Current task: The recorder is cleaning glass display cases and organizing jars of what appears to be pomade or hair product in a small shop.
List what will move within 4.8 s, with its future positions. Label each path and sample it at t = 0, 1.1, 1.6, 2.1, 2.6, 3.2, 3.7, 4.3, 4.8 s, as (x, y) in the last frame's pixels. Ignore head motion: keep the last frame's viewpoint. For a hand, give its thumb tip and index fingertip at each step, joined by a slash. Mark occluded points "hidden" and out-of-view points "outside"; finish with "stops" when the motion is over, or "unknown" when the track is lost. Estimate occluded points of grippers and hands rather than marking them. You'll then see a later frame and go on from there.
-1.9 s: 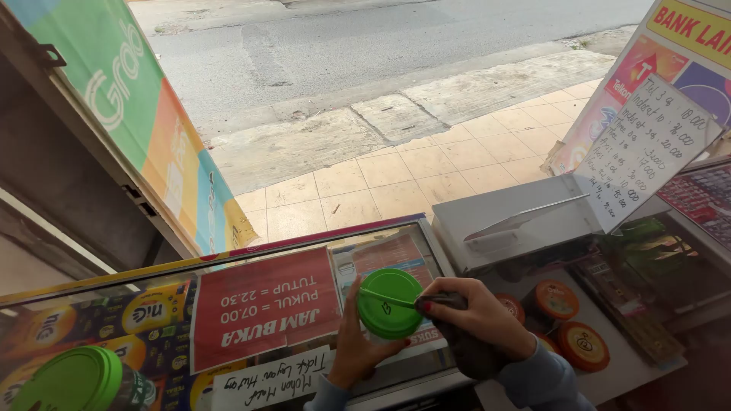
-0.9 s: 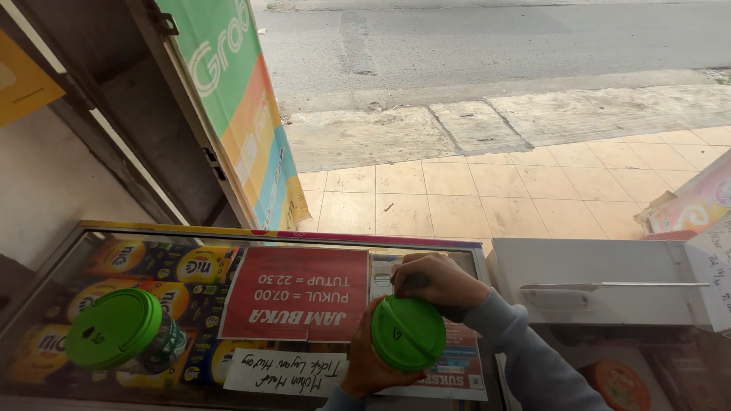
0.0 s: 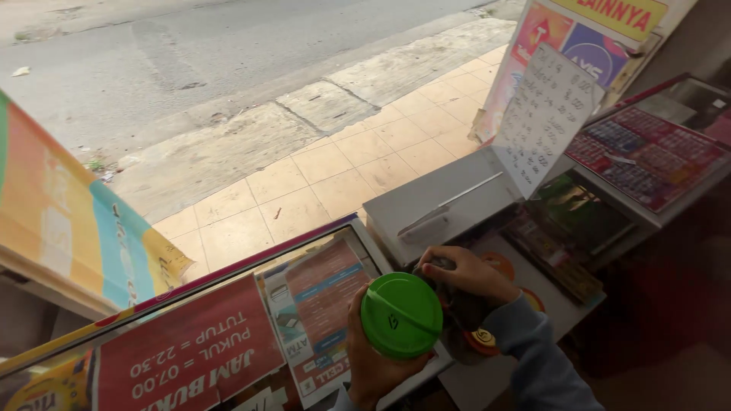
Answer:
jar with green lid: (401, 316) (539, 285) (555, 272) hidden hidden hidden hidden hidden hidden
dark gray cleaning cloth: (459, 295) (565, 305) (470, 245) (276, 348) outside outside outside outside (122, 378)
left hand: (428, 347)/(364, 284) (537, 325)/(497, 263) (451, 268)/(418, 242) (230, 381)/(183, 381) outside outside outside outside outside
right hand: (425, 272)/(423, 270) (543, 279)/(548, 280) (453, 252)/(460, 236) (229, 350)/(218, 328) outside outside outside outside (116, 386)/(117, 371)

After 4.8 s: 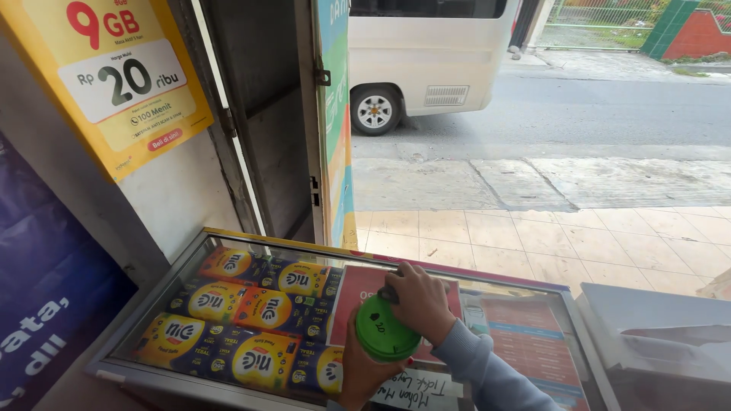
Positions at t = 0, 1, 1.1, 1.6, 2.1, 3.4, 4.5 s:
jar with green lid marked 20: (387, 328) (398, 338) (402, 335) (410, 339) (407, 332) stops
dark gray cleaning cloth: (391, 296) (409, 334) (433, 347) (455, 306) (474, 346) (440, 347) (452, 341)
left hand: (410, 358)/(359, 304) (433, 361)/(360, 295) (433, 359)/(360, 296) (435, 361)/(375, 298) (436, 350)/(371, 301) (440, 361)/(359, 311) (436, 357)/(358, 314)
right hand: (386, 298)/(389, 290) (410, 333)/(404, 319) (435, 357)/(417, 345) (406, 313)/(397, 302) (439, 324)/(441, 321) (401, 329)/(398, 311) (440, 341)/(443, 332)

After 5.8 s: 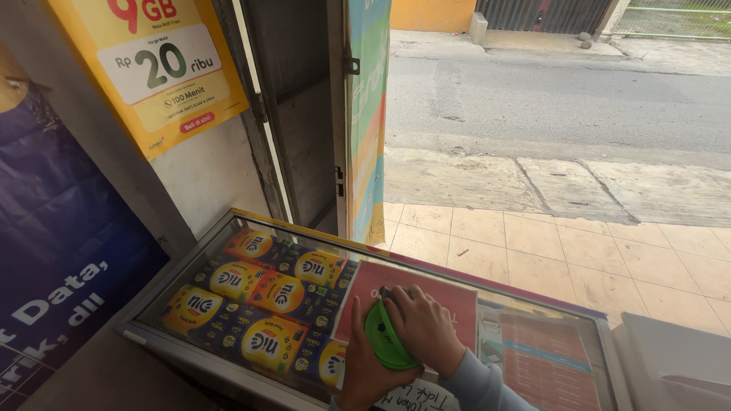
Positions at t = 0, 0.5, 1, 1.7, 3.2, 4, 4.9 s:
dark gray cleaning cloth: (391, 298) (419, 293) (412, 302) (406, 309) (402, 305) (416, 317) (422, 332)
right hand: (386, 301)/(389, 294) (414, 258)/(405, 281) (388, 274)/(395, 285) (386, 277)/(392, 286) (388, 278)/(388, 285) (395, 283)/(395, 289) (406, 293)/(393, 307)

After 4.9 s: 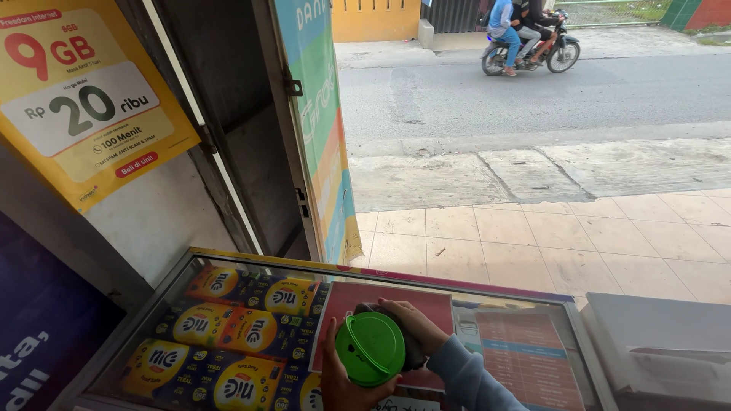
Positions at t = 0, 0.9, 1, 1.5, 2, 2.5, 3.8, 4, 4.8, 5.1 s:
jar with green lid marked 20: (370, 347) (368, 341) (373, 341) (370, 339) (368, 345) (375, 346) (367, 338) (358, 331) (359, 345) (347, 349)
dark gray cleaning cloth: (404, 339) (398, 323) (396, 329) (396, 330) (396, 369) (403, 329) (392, 336) (385, 381) (413, 314) (342, 327)
left hand: (394, 373)/(331, 317) (394, 359)/(341, 305) (397, 353)/(346, 313) (394, 347)/(343, 319) (366, 317)/(341, 298) (400, 370)/(379, 310) (390, 359)/(359, 303) (386, 341)/(340, 299) (373, 377)/(315, 313) (387, 369)/(319, 322)
right hand: (383, 303)/(372, 318) (394, 296)/(380, 287) (386, 313)/(369, 309) (391, 306)/(379, 308) (386, 330)/(376, 330) (408, 305)/(386, 312) (396, 315)/(385, 320) (388, 334)/(380, 334) (420, 281)/(406, 283) (329, 348)/(326, 322)

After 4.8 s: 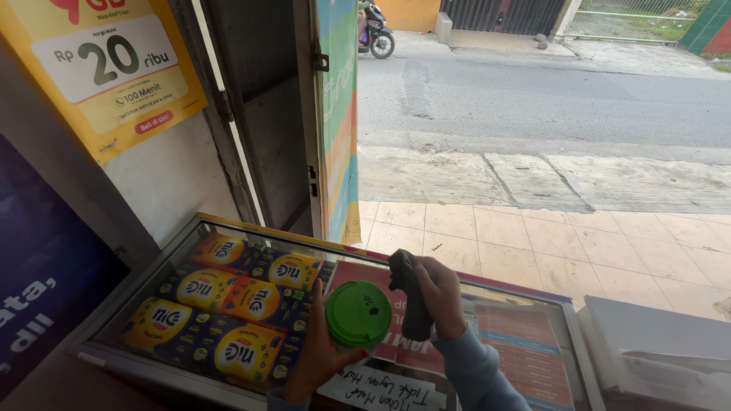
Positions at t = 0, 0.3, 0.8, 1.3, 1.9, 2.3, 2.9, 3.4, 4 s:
jar with green lid marked 20: (358, 315) (345, 319) (364, 308) outside outside outside outside stops
dark gray cleaning cloth: (411, 295) (342, 299) (406, 282) outside outside outside (585, 397) (554, 361) (504, 317)
left hand: (368, 348)/(316, 283) (381, 343)/(320, 291) (387, 337)/(348, 285) outside/(556, 356) outside outside/(661, 404) (570, 408)/(566, 334) (462, 348)/(457, 298) (451, 342)/(446, 293)
right hand: (422, 263)/(408, 264) (327, 317)/(327, 292) (401, 250)/(404, 240) outside/(611, 368) outside outside (577, 355)/(599, 358) (521, 357)/(552, 330) (478, 307)/(500, 291)

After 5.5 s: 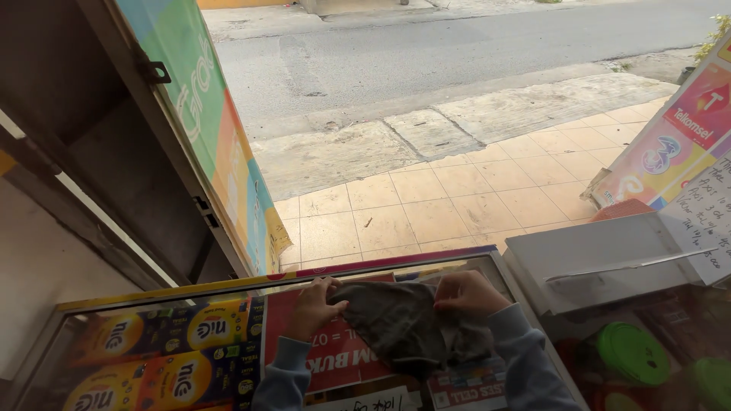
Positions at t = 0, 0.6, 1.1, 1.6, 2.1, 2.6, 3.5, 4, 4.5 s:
dark gray cleaning cloth: (405, 323) (417, 318) (386, 307) (402, 319) (404, 299) (397, 273) (387, 322) (382, 316) (411, 298)
left hand: (348, 303)/(339, 285) (361, 314)/(370, 307) (350, 307)/(348, 287) (337, 310)/(342, 300) (313, 286)/(299, 269) (295, 245)/(276, 234) (393, 357)/(379, 304) (382, 317)/(376, 293) (420, 310)/(401, 267)
right hand: (437, 307)/(438, 300) (454, 308)/(447, 305) (451, 260)/(425, 270) (468, 276)/(457, 268) (510, 257)/(502, 258) (494, 237)/(502, 228) (422, 358)/(414, 302) (427, 302)/(423, 297) (468, 290)/(429, 299)

